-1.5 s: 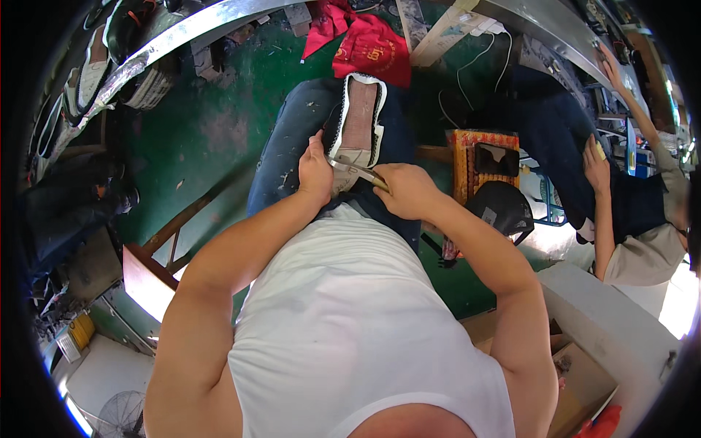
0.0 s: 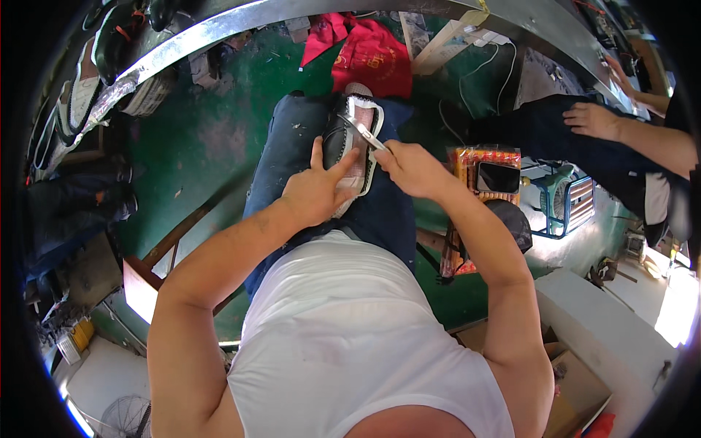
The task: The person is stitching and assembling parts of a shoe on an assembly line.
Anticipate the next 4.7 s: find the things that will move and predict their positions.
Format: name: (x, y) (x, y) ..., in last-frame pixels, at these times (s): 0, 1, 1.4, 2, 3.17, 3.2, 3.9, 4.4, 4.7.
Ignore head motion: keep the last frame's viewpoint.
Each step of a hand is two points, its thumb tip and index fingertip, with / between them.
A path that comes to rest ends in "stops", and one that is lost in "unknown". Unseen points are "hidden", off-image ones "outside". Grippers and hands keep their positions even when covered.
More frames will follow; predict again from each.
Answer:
black shoe with orange laces: (353, 148) (344, 149) (327, 148) (351, 122) (322, 144) (324, 144) (332, 149) (322, 142) (317, 144)
metal lasting pliers: (369, 137) (362, 166) (373, 169) (362, 128) (325, 179) (327, 178) (331, 161) (319, 165) (418, 155)
left hand: (348, 186)/(353, 147) (323, 196)/(307, 146) (310, 191)/(304, 148) (351, 194)/(319, 155) (290, 148)/(287, 158) (290, 152)/(288, 160) (305, 170)/(290, 178) (290, 188)/(290, 162) (306, 156)/(298, 98)
right hand: (376, 154)/(387, 161) (371, 194)/(375, 199) (356, 194)/(358, 184) (349, 112)/(338, 132) (338, 197)/(347, 188) (341, 197)/(348, 188) (331, 186)/(338, 184) (325, 178)/(335, 180) (402, 176)/(403, 175)

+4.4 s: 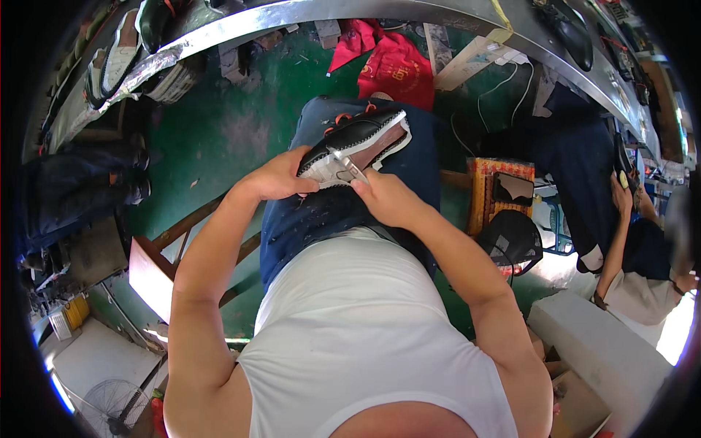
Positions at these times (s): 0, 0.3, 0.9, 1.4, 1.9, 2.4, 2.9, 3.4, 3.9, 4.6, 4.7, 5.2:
black shoe with orange laces: (355, 147) (364, 140) (380, 176) (383, 182) (380, 177) (382, 178) (380, 175) (375, 176) (376, 176) (382, 174) (378, 174) (373, 176)
metal lasting pliers: (352, 168) (443, 167) (404, 186) (404, 187) (398, 172) (405, 197) (400, 152) (389, 167) (394, 213) (385, 193) (381, 191) (401, 166)
left hand: (321, 186)/(322, 164) (351, 151)/(351, 97) (360, 162)/(359, 162) (366, 164)/(373, 154) (373, 174)/(364, 147) (373, 174)/(385, 148) (372, 171)/(387, 149) (373, 176)/(355, 142) (383, 171)/(374, 144) (359, 201)/(355, 163) stops
right hand: (357, 180)/(365, 184) (428, 184)/(429, 184) (411, 211)/(413, 208) (410, 207)/(420, 202) (408, 195)/(411, 190) (404, 203)/(397, 212) (410, 151)/(413, 174) (399, 180)/(409, 184) (403, 225)/(416, 232) (393, 206)/(402, 208) (393, 201)/(403, 205) (403, 161)/(402, 184)

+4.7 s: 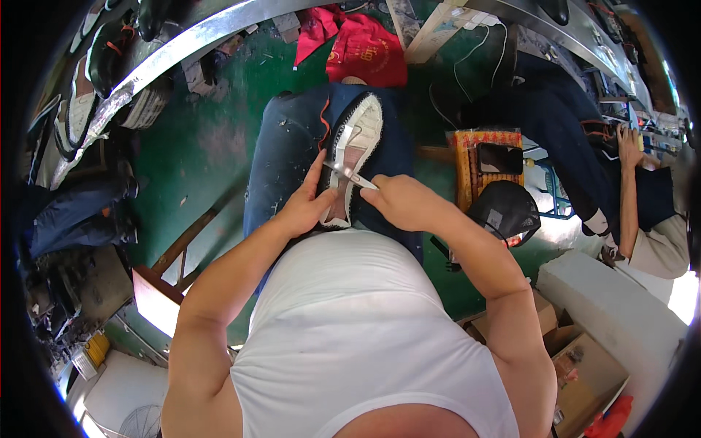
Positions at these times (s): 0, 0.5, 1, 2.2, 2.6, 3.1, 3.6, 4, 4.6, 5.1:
black shoe with orange laces: (350, 160) (345, 163) (347, 154) (325, 163) (314, 144) (317, 155) (310, 134) (317, 147) (328, 149) (324, 149)
metal lasting pliers: (356, 177) (374, 148) (367, 169) outside stops
left hand: (335, 189)/(326, 151) (333, 188)/(324, 151) (334, 180)/(328, 147) (304, 121)/(329, 133) (330, 191)/(307, 166) (211, 177)/(211, 191) (311, 136)/(316, 122) (313, 155)/(317, 146) (263, 171)/(255, 157) (296, 153)/(302, 145)
right hand: (367, 187)/(380, 189) (372, 143)/(376, 167) (372, 183)/(382, 191) (345, 207)/(364, 213) (340, 183)/(358, 183) (326, 155)/(323, 154) (314, 108)/(340, 106) (328, 96)/(317, 99) (362, 128)/(351, 128) (370, 139)/(364, 147)

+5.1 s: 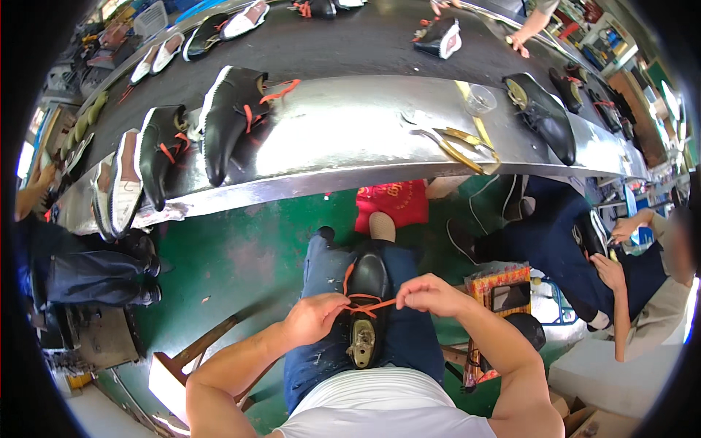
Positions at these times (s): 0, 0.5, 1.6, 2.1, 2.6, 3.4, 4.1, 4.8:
black shoe with orange laces: (367, 309) (365, 307) (369, 304) (402, 301) (411, 60) hidden hidden hidden
metal lasting pliers: (451, 142) (451, 142) (451, 142) (451, 142) (451, 142) (450, 154) (395, 304) (402, 280)
black shoe with orange laces: (231, 120) (231, 120) (231, 120) (257, 183) (371, 303) (360, 301) (358, 317) (359, 310)
left hand: (342, 309)/(347, 302) (339, 329)/(344, 336) (200, 185)/(246, 184) (271, 256)/(293, 218) (357, 346)/(329, 317) (364, 276)/(349, 229) (351, 278)/(355, 254) (358, 269)/(359, 251)
right hand: (406, 302)/(401, 309) (380, 291)/(379, 291) (360, 351)/(382, 300) (440, 322)/(415, 289) (422, 47)/(416, 46) (463, 179)/(464, 148) (395, 323)/(391, 326) (403, 308)/(409, 308)

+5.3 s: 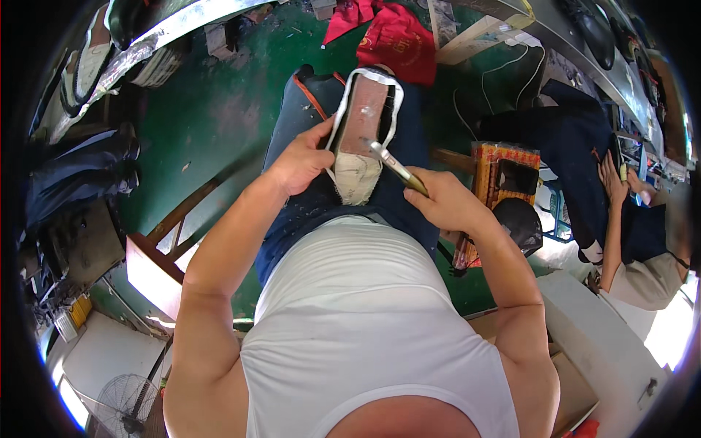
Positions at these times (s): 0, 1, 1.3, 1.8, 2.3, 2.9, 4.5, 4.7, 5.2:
metal lasting pliers: (399, 169) (388, 167) (393, 130) (401, 135) (390, 93) (375, 144) (448, 154) (423, 162) (401, 164)
black shoe with orange laces: (363, 135) (369, 127) (377, 132) (379, 129) (372, 130) (373, 136) (371, 155) (363, 152) (374, 154)
left hand: (342, 161)/(353, 121) (328, 122)/(338, 120) (348, 129)/(346, 112) (360, 140)/(359, 108) (368, 150)/(369, 115) (355, 176)/(340, 140) (382, 112)/(358, 55) (350, 159)/(345, 122) (346, 145)/(342, 146)
right hand: (409, 195)/(408, 182) (407, 191)/(404, 169) (416, 152)/(413, 122) (412, 154)/(416, 147) (398, 120)/(409, 126) (388, 168)/(399, 174) (431, 173)/(424, 163) (417, 190)/(418, 184) (409, 195)/(407, 194)

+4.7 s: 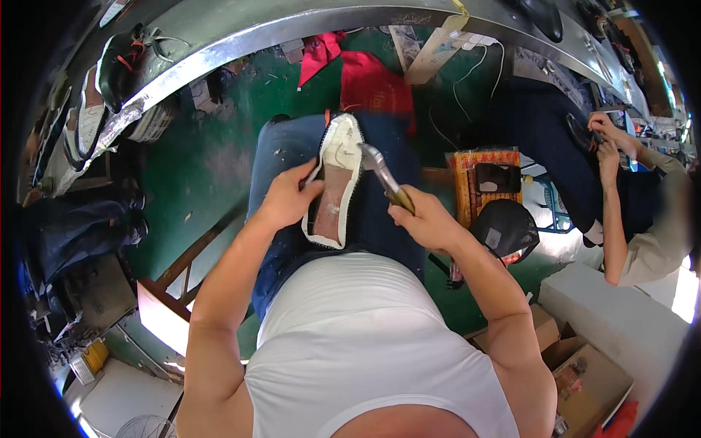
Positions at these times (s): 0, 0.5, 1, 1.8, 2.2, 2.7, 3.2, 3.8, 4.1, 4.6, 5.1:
metal lasting pliers: (387, 181) (367, 188) (357, 164) (369, 191) (374, 167) (379, 172) (357, 140) (348, 139) (353, 171) (344, 185) (403, 63)
left hand: (326, 190)/(318, 157) (318, 178)/(316, 180) (346, 192)/(329, 157) (327, 176)/(325, 154) (340, 185)/(315, 149) (338, 179)/(335, 143) (336, 179)/(338, 146) (338, 179)/(313, 144) (345, 183)/(310, 151) (335, 216)/(311, 173) (328, 140)/(329, 139)
right hand: (391, 210)/(393, 204) (383, 215)/(383, 215) (376, 183)/(379, 175) (380, 206)/(380, 195) (386, 188)/(389, 178) (391, 184)/(381, 195) (368, 150)/(384, 161) (360, 149)/(376, 168) (362, 177)/(379, 177) (358, 204)/(371, 204) (410, 88)/(415, 100)

